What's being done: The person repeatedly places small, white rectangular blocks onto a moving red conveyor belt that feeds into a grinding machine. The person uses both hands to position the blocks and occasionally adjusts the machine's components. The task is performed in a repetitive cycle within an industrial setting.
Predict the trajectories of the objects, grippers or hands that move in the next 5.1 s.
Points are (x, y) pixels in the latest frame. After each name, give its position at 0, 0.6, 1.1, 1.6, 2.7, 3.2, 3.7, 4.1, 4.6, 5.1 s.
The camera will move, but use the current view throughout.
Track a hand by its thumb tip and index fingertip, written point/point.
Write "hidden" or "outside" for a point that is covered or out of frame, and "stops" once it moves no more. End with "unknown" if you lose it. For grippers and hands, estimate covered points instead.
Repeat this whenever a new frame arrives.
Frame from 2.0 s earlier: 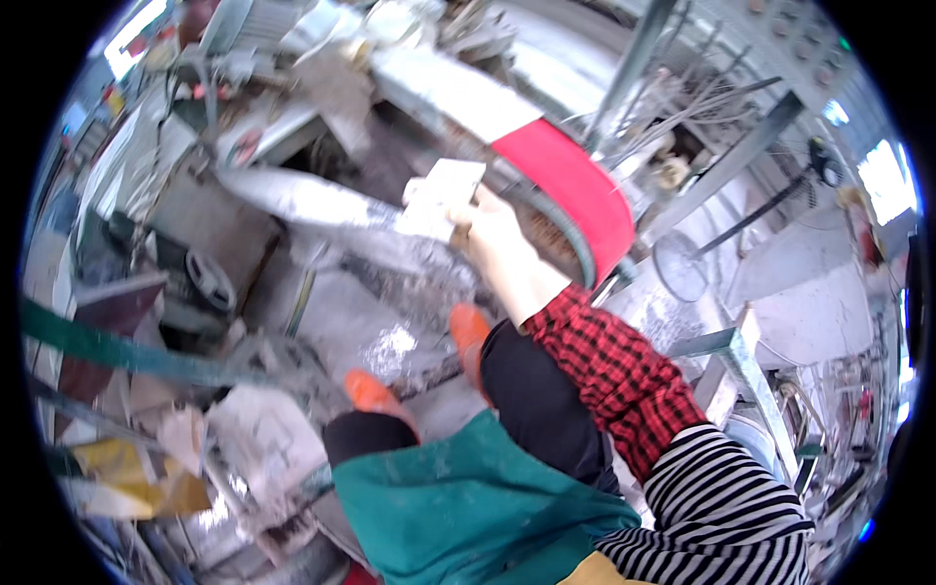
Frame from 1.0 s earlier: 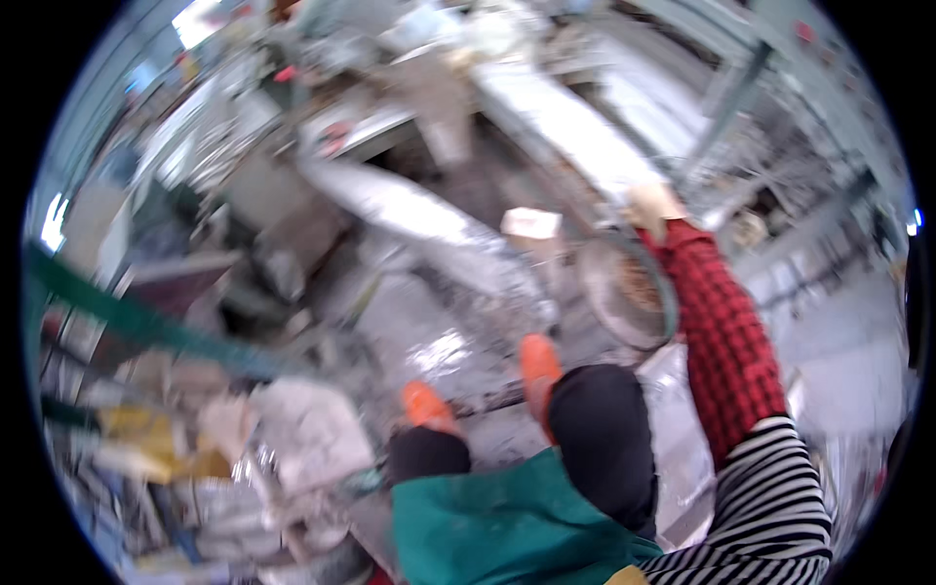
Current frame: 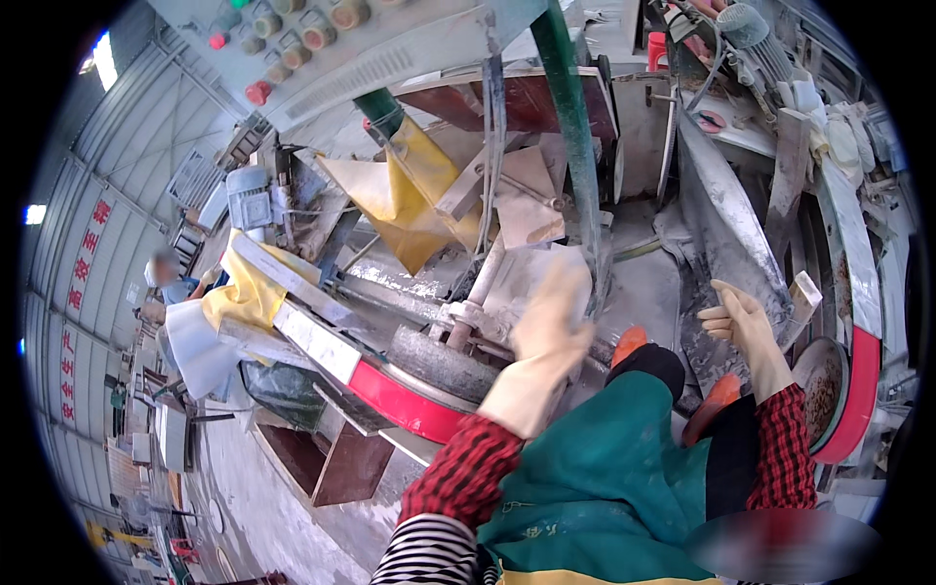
small white marble tile: (563, 278) (789, 281) (865, 360) (861, 356) hidden hidden hidden hidden hidden hidden
small white marble tile: hidden hidden hidden hidden (344, 377) (366, 371) (352, 373) (352, 373) (353, 386) (466, 335)
left hand: (578, 318)/(583, 270) (630, 289)/(629, 252) (382, 356)/(363, 336) (374, 356)/(363, 344) (381, 369)/(367, 359) (401, 365)/(386, 350) (382, 368)/(362, 355) (373, 373)/(357, 357) (365, 383)/(352, 362) (481, 348)/(461, 294)
right hand: (727, 286)/(715, 283) (791, 284)/(788, 271) (868, 364)/(875, 353) (858, 368)/(869, 357) (810, 278)/(806, 266) (747, 318)/(741, 310) (737, 321)/(730, 315) (736, 321)/(729, 313) (735, 308)/(727, 299) (515, 338)/(502, 312)

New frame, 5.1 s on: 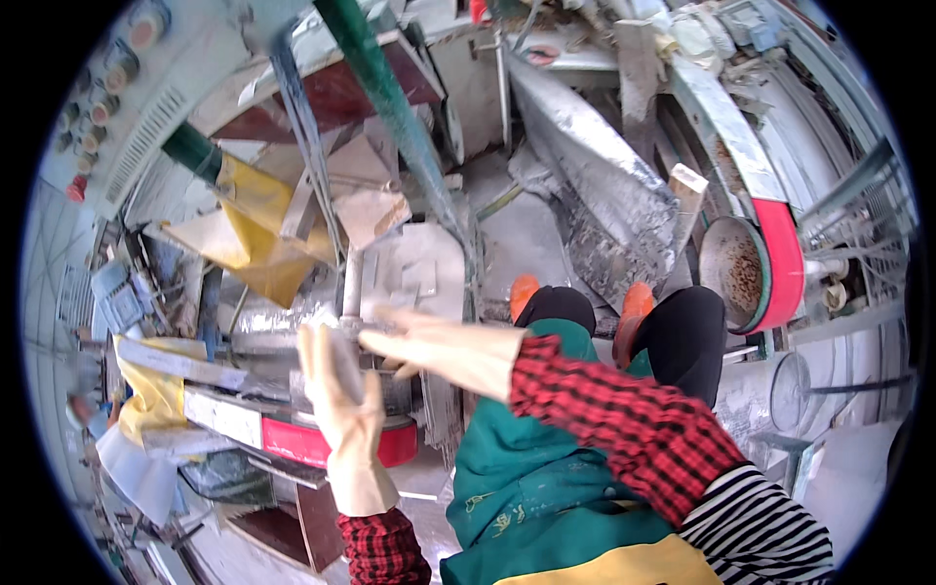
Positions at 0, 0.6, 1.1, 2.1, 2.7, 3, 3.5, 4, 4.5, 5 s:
small white marble tile: (344, 363) (689, 183) (775, 217) hidden hidden hidden hidden hidden hidden hidden
small white marble tile: hidden hidden hidden (270, 439) (273, 438) (275, 440) (277, 440) (269, 437) (295, 437) (442, 254)
left hand: (365, 369)/(320, 324) (275, 395)/(257, 386) (284, 413)/(255, 407) (296, 415)/(271, 413) (301, 417)/(276, 414) (303, 419)/(278, 414) (306, 420)/(283, 415) (284, 418)/(258, 413) (324, 437)/(283, 421) (478, 320)/(450, 259)
right hand: (389, 347)/(366, 325) (689, 186)/(706, 169) (765, 224)/(774, 220) (631, 213)/(629, 204) (624, 238)/(616, 227) (620, 241)/(611, 228) (616, 245)/(608, 234) (614, 243)/(605, 230) (591, 218)/(582, 211) (455, 266)/(450, 236)

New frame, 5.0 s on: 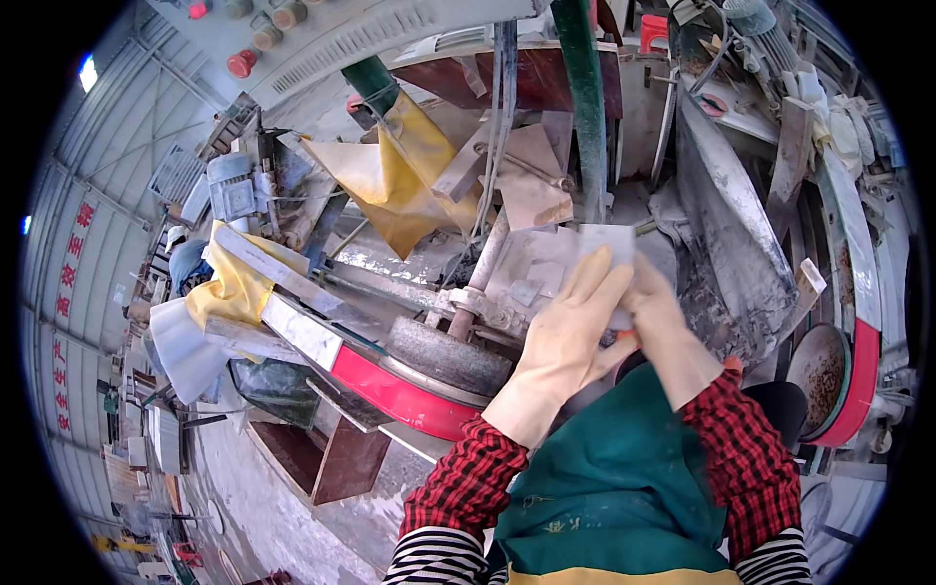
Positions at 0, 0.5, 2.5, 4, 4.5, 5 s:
small white marble tile: (607, 263) (853, 330) hidden hidden hidden hidden
small white marble tile: hidden (336, 361) (356, 368) (337, 373) (346, 371) (351, 374)
left hand: (618, 337)/(622, 272) (368, 352)/(345, 338) (386, 364)/(368, 348) (358, 367)/(335, 347) (368, 366)/(343, 346) (370, 368)/(346, 350)
right hand: (611, 279)/(612, 250) (867, 330)/(860, 325) (835, 273)/(838, 261) (708, 311)/(701, 290) stops

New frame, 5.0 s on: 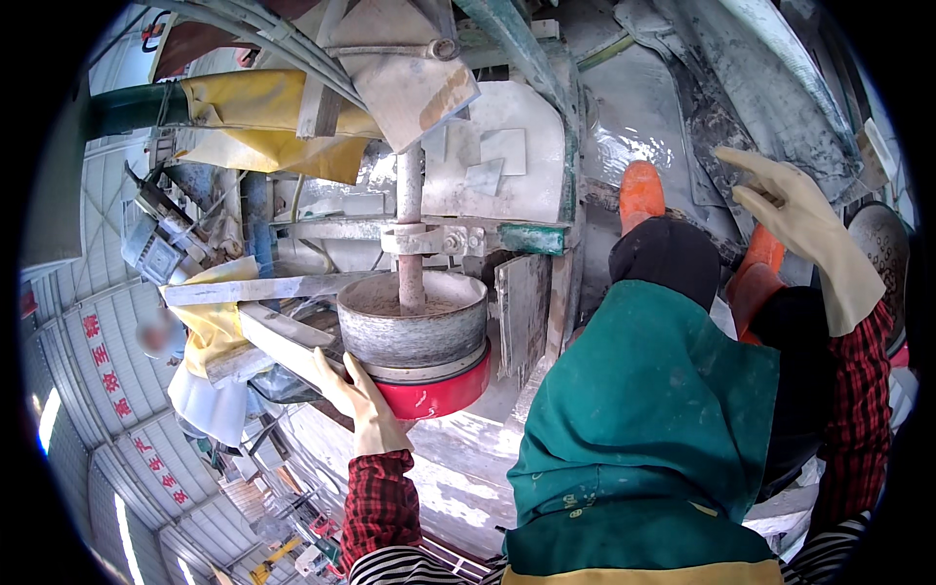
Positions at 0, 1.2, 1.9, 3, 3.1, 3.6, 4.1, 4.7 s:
small white marble tile: (331, 371) (337, 377) (346, 381) (394, 296) (447, 232) (761, 90) hidden hidden
left hand: (345, 357)/(316, 349) (354, 360)/(328, 352) (362, 358)/(335, 352) (442, 320)/(367, 286) (497, 272)/(437, 214) (738, 192)/(758, 100) (337, 336)/(313, 328) (340, 346)/(316, 341)
right hand: (742, 192)/(725, 154) (744, 196)/(723, 157) (740, 194)/(722, 152) (713, 177)/(692, 137) (717, 166)/(692, 128) (775, 105)/(747, 64) unknown

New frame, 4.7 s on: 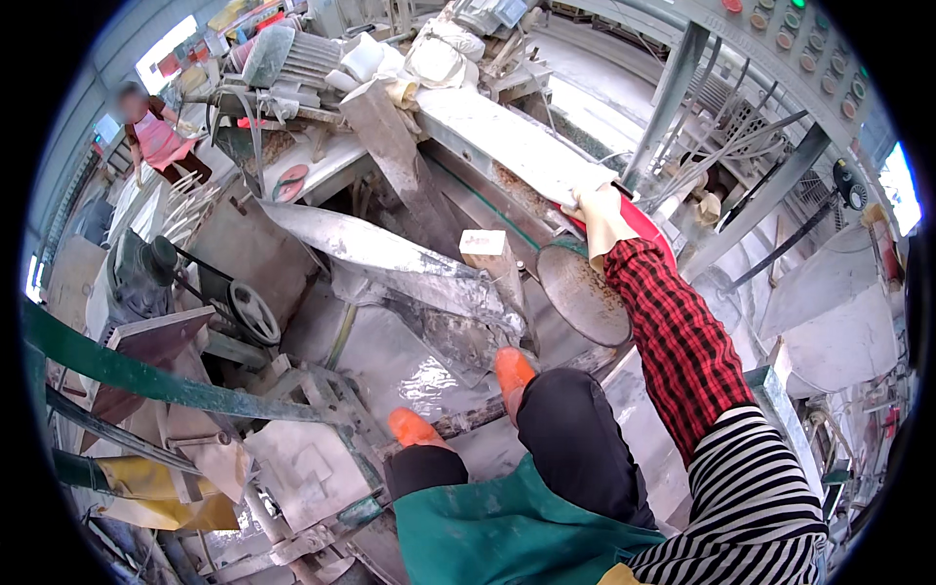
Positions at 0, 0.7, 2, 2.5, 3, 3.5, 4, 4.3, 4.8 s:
right hand: (573, 183)/(577, 177) (423, 302)/(415, 283) (297, 434)/(286, 412) (314, 406)/(305, 389) (312, 375)/(307, 365) (319, 355)/(319, 350) (294, 381)/(295, 377) (280, 457)/(279, 451) (222, 583)/(214, 577)

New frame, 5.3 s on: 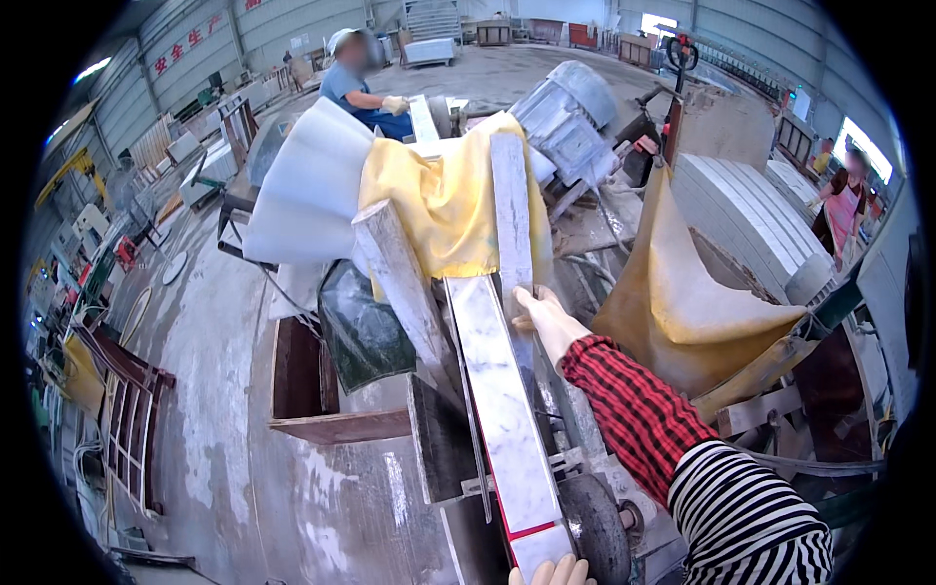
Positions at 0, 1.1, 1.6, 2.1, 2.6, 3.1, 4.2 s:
small white marble tile: (543, 551) (554, 571) (555, 568) (551, 574) (683, 578) hidden hidden
left hand: (592, 582)/(583, 565) outside/(590, 580) outside/(590, 584) outside outside/(684, 558) (568, 550)/(553, 519) (573, 577)/(579, 553)
right hand: (519, 292)/(523, 294) (501, 287)/(513, 275) (537, 350)/(552, 330) (611, 539)/(618, 505) outside/(688, 565) unknown

